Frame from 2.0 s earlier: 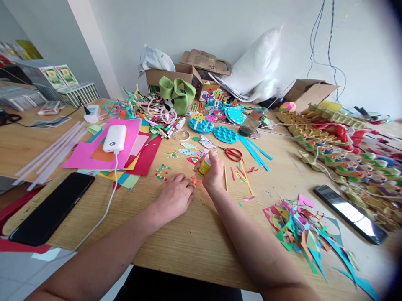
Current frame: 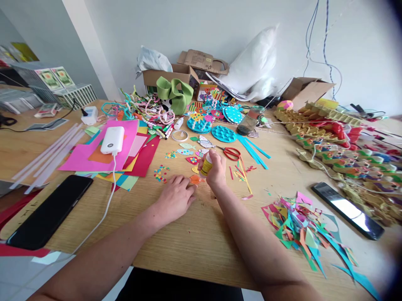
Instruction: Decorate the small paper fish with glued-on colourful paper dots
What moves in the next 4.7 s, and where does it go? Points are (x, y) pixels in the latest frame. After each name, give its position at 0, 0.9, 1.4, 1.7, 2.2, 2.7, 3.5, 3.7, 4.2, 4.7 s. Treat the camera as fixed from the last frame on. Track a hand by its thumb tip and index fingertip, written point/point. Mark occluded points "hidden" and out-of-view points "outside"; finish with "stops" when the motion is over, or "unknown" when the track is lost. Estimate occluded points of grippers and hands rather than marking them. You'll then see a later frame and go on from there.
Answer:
glue bottle with yellow label: (207, 165) (206, 162) (204, 163) (201, 163) (201, 164) (206, 162) (205, 165) (205, 165) (204, 165) (199, 166)
right hand: (210, 150)/(204, 161) (212, 149)/(204, 159) (209, 150)/(201, 161) (207, 151)/(199, 161) (206, 149)/(199, 161) (210, 148)/(204, 158) (208, 149)/(204, 160) (207, 148)/(203, 161) (206, 149)/(201, 162) (201, 151)/(195, 162)

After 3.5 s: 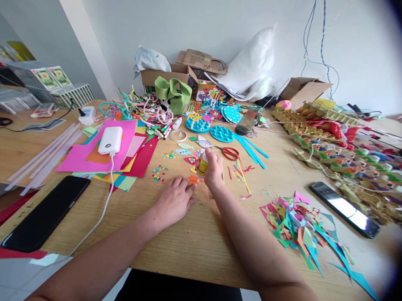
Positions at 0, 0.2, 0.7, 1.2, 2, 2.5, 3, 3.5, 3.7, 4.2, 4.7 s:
right hand: (206, 149)/(202, 160) (205, 149)/(201, 161) (204, 149)/(199, 162) (199, 151)/(193, 162) (199, 150)/(194, 161) (203, 148)/(199, 161) stops

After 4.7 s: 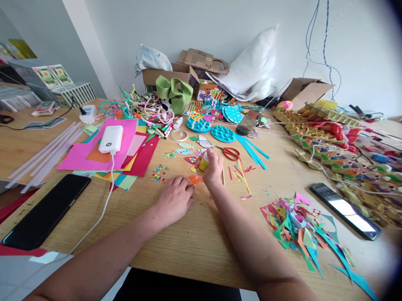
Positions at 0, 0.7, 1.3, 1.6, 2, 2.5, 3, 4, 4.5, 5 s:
glue bottle with yellow label: (203, 163) (204, 164) (201, 164) (199, 165) (200, 165) (203, 165) (204, 165) (202, 164) (203, 163) (221, 154)
right hand: (208, 149)/(203, 160) (208, 149)/(202, 160) (207, 150)/(199, 161) (205, 151)/(197, 163) (205, 150)/(197, 163) (207, 149)/(201, 162) (206, 149)/(201, 161) (207, 149)/(200, 161) (208, 148)/(202, 160) (238, 138)/(222, 149)

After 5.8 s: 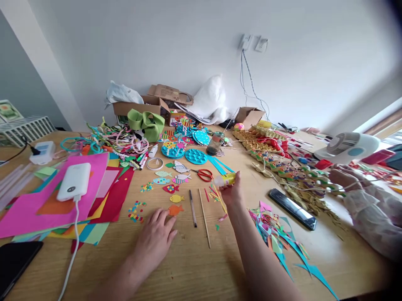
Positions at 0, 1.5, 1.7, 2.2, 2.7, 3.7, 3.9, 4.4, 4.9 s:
glue bottle with yellow label: (226, 181) (212, 184) stops
thin wooden skewer: (204, 217) (210, 217) (214, 213) (203, 193) (189, 197) (179, 171) (174, 176) (177, 174) (165, 168)
left hand: (173, 229)/(176, 218) (173, 231)/(176, 219) (174, 231)/(176, 219) (174, 230)/(173, 217) (165, 221)/(163, 214) (161, 215)/(160, 205) (161, 214)/(160, 205) (161, 215)/(161, 205) (162, 215)/(163, 202)
right hand: (237, 170)/(230, 177) (207, 208)/(208, 212) (208, 201)/(208, 200) (191, 187)/(192, 186) (184, 192)/(180, 195) (167, 176)/(168, 186) (163, 179)/(166, 188) (165, 177)/(166, 187) (156, 168)/(159, 179)

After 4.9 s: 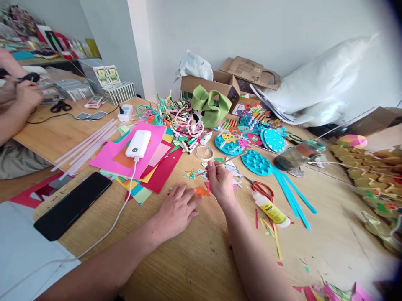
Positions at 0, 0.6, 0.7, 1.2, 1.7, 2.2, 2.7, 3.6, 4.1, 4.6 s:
thin wooden skewer: (217, 164) (241, 166) (278, 172) (232, 163) (217, 165) (215, 166) (218, 167) (216, 168) stops
right hand: (209, 161)/(207, 173) (229, 162)/(220, 171) (270, 165)/(247, 173) (220, 158)/(214, 169) (203, 165)/(204, 175) (201, 166)/(202, 174) (208, 165)/(208, 176) (205, 170)/(205, 181) stops

